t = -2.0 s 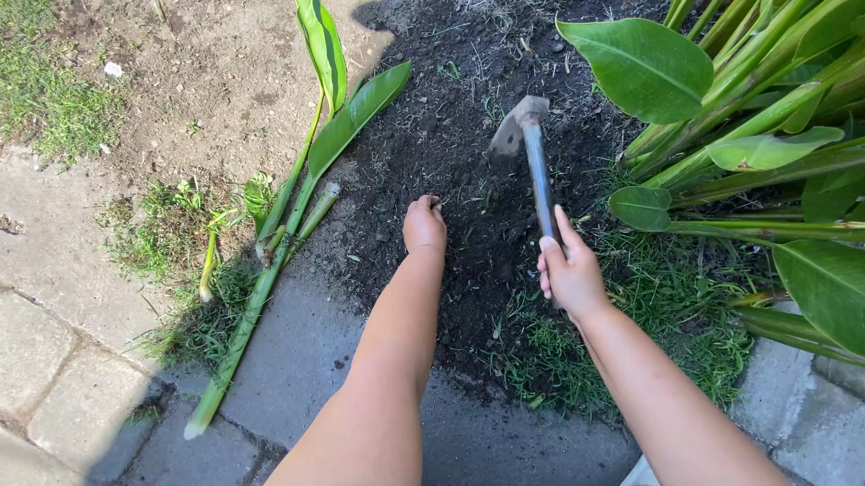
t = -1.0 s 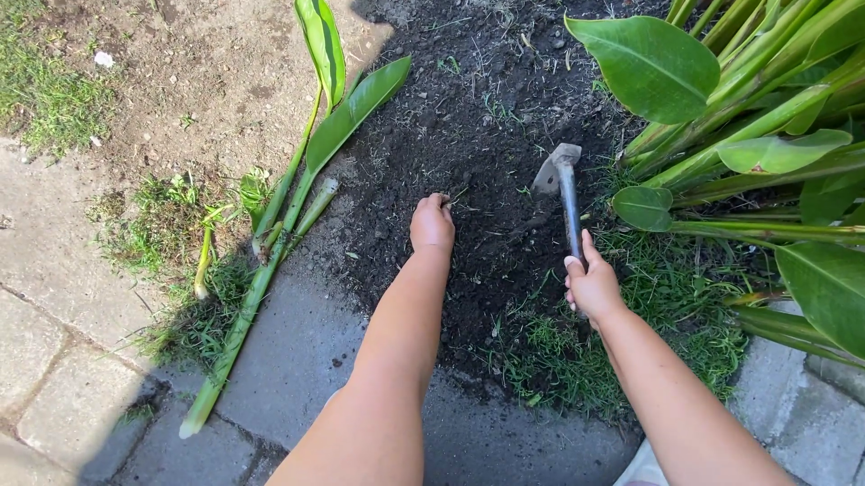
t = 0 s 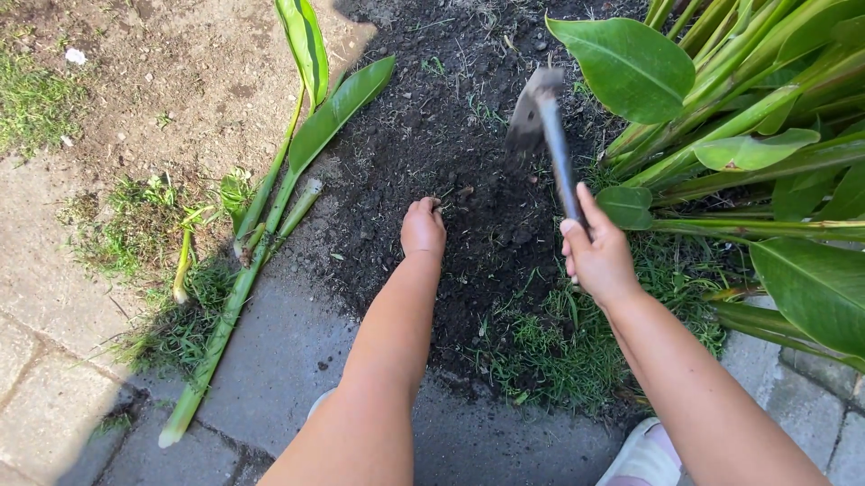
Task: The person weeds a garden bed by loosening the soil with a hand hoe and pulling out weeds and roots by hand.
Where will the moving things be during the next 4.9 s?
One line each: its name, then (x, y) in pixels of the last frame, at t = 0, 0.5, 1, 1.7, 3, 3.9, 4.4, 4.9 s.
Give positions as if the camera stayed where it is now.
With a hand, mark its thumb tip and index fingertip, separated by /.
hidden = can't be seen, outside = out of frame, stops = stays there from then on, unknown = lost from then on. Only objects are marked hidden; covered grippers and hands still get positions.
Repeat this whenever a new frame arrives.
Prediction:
metal hand hoe: (557, 146) (566, 207) (605, 154) (548, 223) (579, 236) (565, 230) (506, 238) (575, 248)
small handful of weed roots: (438, 204) (444, 203) (441, 203) (449, 204) (449, 203) (454, 213) (447, 214) hidden
left hand: (437, 209)/(436, 203) (440, 210)/(439, 203) (436, 209)/(436, 202) (447, 211)/(447, 205) (446, 211)/(445, 205) (450, 220)/(452, 213) (442, 212)/(444, 206) (465, 279)/(468, 252)
right hand: (565, 226)/(581, 186) (560, 269)/(578, 236) (583, 223)/(614, 187) (548, 277)/(561, 248) (572, 282)/(590, 258) (573, 289)/(584, 259) (538, 313)/(541, 269) (582, 291)/(594, 268)

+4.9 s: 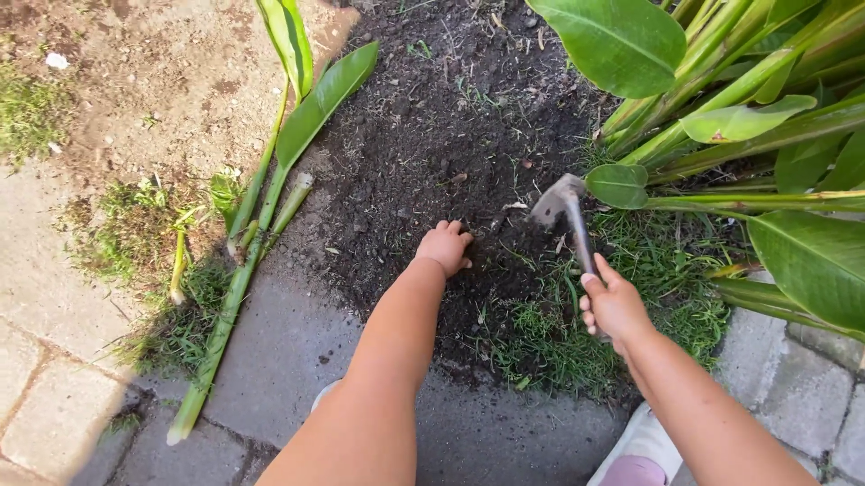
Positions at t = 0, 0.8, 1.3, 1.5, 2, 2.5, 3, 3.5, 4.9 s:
metal hand hoe: (578, 232) (568, 246) (592, 248) stops
small handful of weed roots: hidden hidden hidden hidden (467, 207) (459, 198) (452, 189) (477, 243) hidden
left hand: (467, 266)/(469, 238) (521, 238)/(500, 224) (475, 217)/(459, 218) (498, 254)/(499, 231) (464, 213)/(453, 217) (508, 273)/(523, 262) (453, 196)/(453, 191) (479, 268)/(466, 249) (477, 303)/(465, 255)
right hand: (585, 276)/(598, 252) (596, 299)/(593, 273) (608, 286)/(609, 264) (598, 286)/(601, 264) (603, 285)/(612, 265) (602, 282)/(604, 264) (603, 283)/(605, 263) (603, 281)/(599, 265) (602, 280)/(596, 264)

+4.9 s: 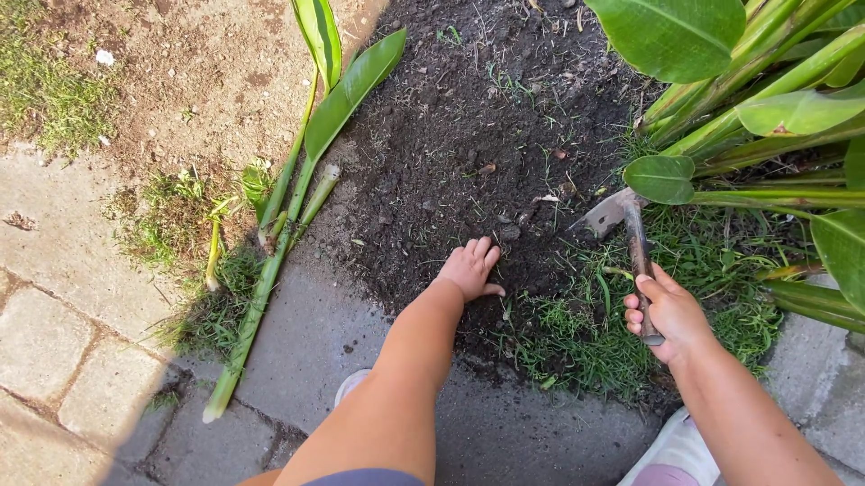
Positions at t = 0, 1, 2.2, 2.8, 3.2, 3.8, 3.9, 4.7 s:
metal hand hoe: (637, 244) (636, 241) (635, 235) (608, 266) (683, 288) (679, 337) (669, 331) (669, 325)
clump of grass weeds: hidden hidden hidden hidden (582, 339) (582, 339) (582, 339) (535, 278)
left hand: (504, 297)/(493, 247) (482, 231)/(480, 223) (300, 151)/(273, 127) (504, 260)/(480, 233) (521, 343)/(508, 324) (577, 330)/(576, 290) (576, 326)/(582, 287) (502, 259)/(502, 247)
right hand: (638, 278)/(633, 261) (639, 276)/(633, 259) (624, 278)/(625, 258) (613, 336)/(631, 298) (695, 369)/(712, 322) (700, 397)/(707, 354) (693, 393)/(698, 349) (692, 369)/(689, 329)

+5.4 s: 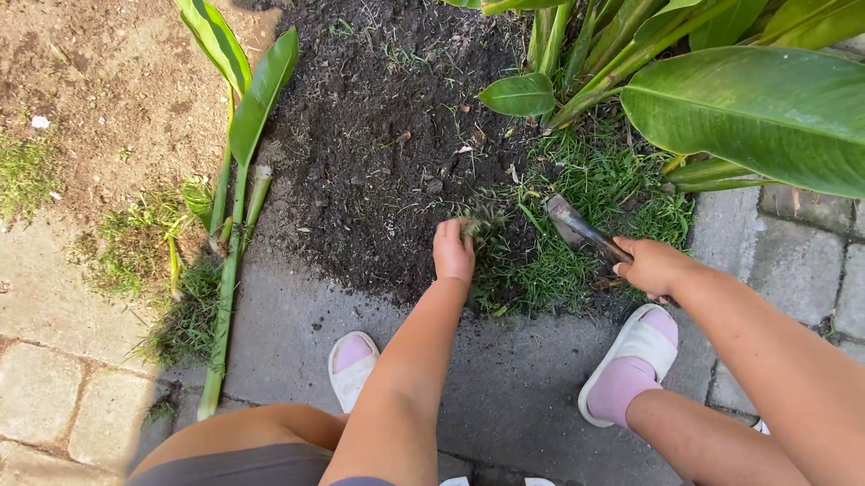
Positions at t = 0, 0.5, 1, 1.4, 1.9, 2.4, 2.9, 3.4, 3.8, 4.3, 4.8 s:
metal hand hoe: (591, 236) (596, 237) (591, 229) (593, 232) (588, 233) (586, 230) (585, 231) (587, 232) (591, 237) (589, 233) (573, 246)
clump of grass weeds: (478, 227) (508, 183) (454, 182) (469, 233) (461, 211) (452, 197) (484, 222) (480, 257) (473, 181) (144, 82) (142, 169)
left hand: (468, 235)/(466, 223) (520, 223)/(525, 187) (434, 184)/(431, 174) (477, 304)/(494, 264) (436, 212)/(442, 202) (464, 214)/(437, 196) (463, 246)/(477, 236) (465, 289)/(479, 258) (459, 213)/(466, 191) (248, 177)/(156, 102) (450, 279)/(425, 249)
right hand: (617, 270)/(612, 234) (629, 274)/(622, 237) (626, 269)/(619, 235) (626, 271)/(620, 234) (625, 272)/(620, 236) (623, 272)/(618, 236) (622, 274)/(618, 238) (623, 275)/(620, 238) (621, 274)/(616, 240) (615, 273)/(613, 238) (602, 307)/(606, 262)

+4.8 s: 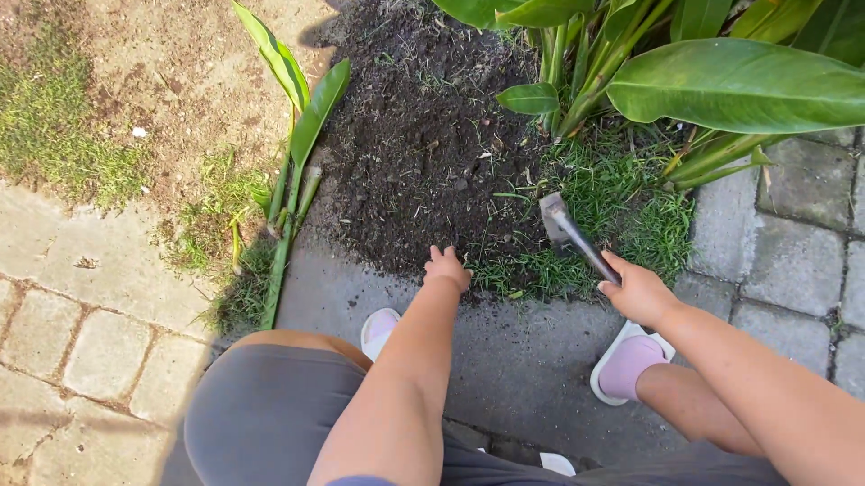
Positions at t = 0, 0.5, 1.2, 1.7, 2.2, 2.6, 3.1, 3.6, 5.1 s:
metal hand hoe: (577, 239) (518, 270) (514, 265) (496, 249) (486, 252) (478, 202) (494, 213) (489, 181) (464, 181)
small soil-covered root clump: hidden hidden (459, 208) (446, 215) (441, 210) (429, 208) (428, 220) (424, 218) (415, 213)
left hand: (470, 274)/(448, 249) (481, 310)/(478, 305) (464, 227)/(459, 212) (450, 223)/(444, 210) (448, 218)/(441, 207) (433, 215)/(427, 208) (431, 227)/(428, 221) (424, 221)/(421, 214) (417, 220)/(414, 214)
right hand: (605, 291)/(607, 253) (545, 317)/(544, 278) (541, 303)/(536, 274) (524, 289)/(524, 255) (516, 293)/(515, 266) (503, 248)/(500, 235) (515, 241)/(508, 243) (502, 206)/(496, 208) (479, 221)/(483, 200)

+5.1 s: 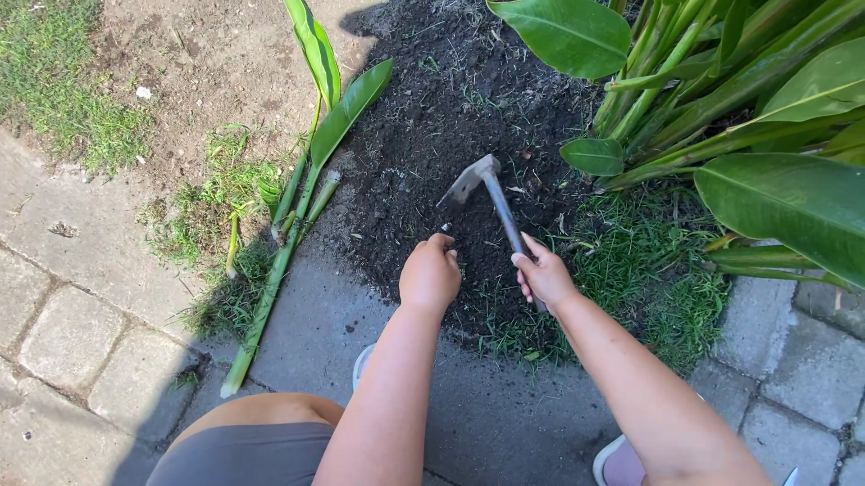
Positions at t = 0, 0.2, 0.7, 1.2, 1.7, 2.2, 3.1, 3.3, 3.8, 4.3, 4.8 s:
metal hand hoe: (503, 211) (521, 207) (544, 127) (546, 148) (524, 171) (573, 86) (576, 108) (576, 177) (616, 89) (553, 129) (572, 188)
small soil-covered root clump: (450, 243) (450, 244) (453, 245) (456, 247) (458, 249) (461, 250) (473, 244) (475, 242) (475, 245) (478, 241) (485, 245)
left hand: (451, 252)/(448, 243) (450, 252)/(447, 243) (454, 253)/(451, 244) (456, 253)/(454, 243) (461, 255)/(458, 246) (462, 257)/(460, 248) (470, 251)/(468, 243) (472, 248)/(470, 240) (475, 250)/(474, 242) stops
right hand: (512, 259)/(518, 234) (530, 246)/(538, 226) (546, 202)/(565, 159) (555, 200)/(566, 167) (554, 216)/(554, 180) (579, 109)/(602, 70) (565, 163)/(582, 127) (576, 218)/(590, 190) (592, 141)/(621, 108) (565, 182)/(577, 151) (568, 238)/(582, 207)

